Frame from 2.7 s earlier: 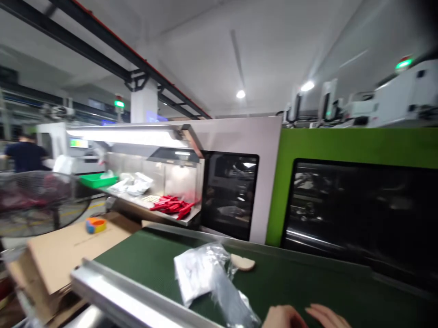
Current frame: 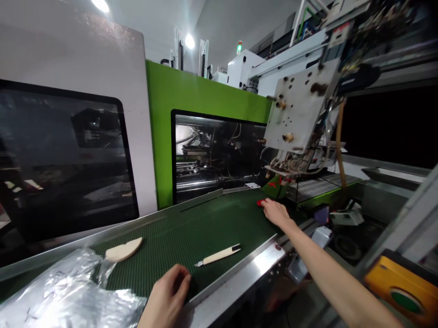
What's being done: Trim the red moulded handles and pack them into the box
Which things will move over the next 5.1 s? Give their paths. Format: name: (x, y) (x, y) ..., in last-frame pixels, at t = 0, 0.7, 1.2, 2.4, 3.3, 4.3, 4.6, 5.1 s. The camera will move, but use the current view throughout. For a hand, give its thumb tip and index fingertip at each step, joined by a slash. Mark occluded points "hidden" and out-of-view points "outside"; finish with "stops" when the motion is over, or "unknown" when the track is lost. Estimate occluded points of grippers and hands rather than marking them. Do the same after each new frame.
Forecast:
cream-handled trimming knife: (218, 255) (218, 255) (218, 255) (203, 295) hidden outside outside outside
left hand: (189, 274)/(189, 285) (187, 278)/(190, 288) (187, 281)/(190, 289) outside unknown
right hand: (261, 212)/(262, 206) (247, 203)/(248, 198) (250, 211)/(250, 204) outside/(164, 314) unknown

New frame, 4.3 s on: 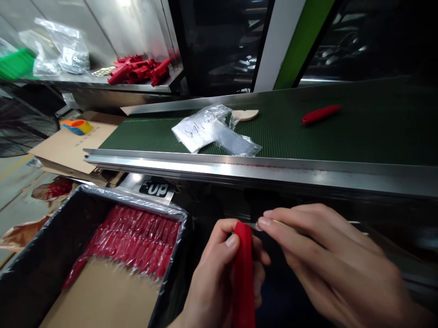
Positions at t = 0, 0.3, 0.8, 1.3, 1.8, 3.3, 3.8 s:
red moulded handle: (244, 275) (244, 280) (245, 279) (244, 280) (229, 261) (241, 272) (239, 272)
cream-handled trimming knife: (277, 225) (276, 229) (286, 229) (286, 236) (273, 272) (300, 228) (274, 244)
left hand: (233, 233)/(248, 239) (235, 236)/(249, 243) (236, 235)/(250, 243) (235, 235)/(247, 238) (224, 216)/(232, 219) (258, 270)/(259, 256) (251, 268)/(259, 257)
right hand: (290, 246)/(261, 228) (290, 248)/(260, 232) (291, 249)/(262, 231) (293, 254)/(262, 236) (275, 283)/(245, 273) (298, 239)/(273, 222) (290, 247)/(261, 234)

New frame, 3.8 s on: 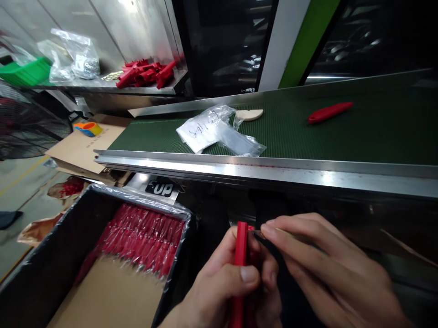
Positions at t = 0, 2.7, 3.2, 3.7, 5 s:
red moulded handle: (240, 272) (218, 248) (228, 239) (265, 217) (291, 159)
cream-handled trimming knife: (277, 245) hidden (265, 278) (353, 290) (402, 175)
left hand: (252, 268)/(260, 258) (211, 209)/(229, 202) (218, 199)/(233, 195) (241, 202)/(247, 194) (255, 170)/(252, 163)

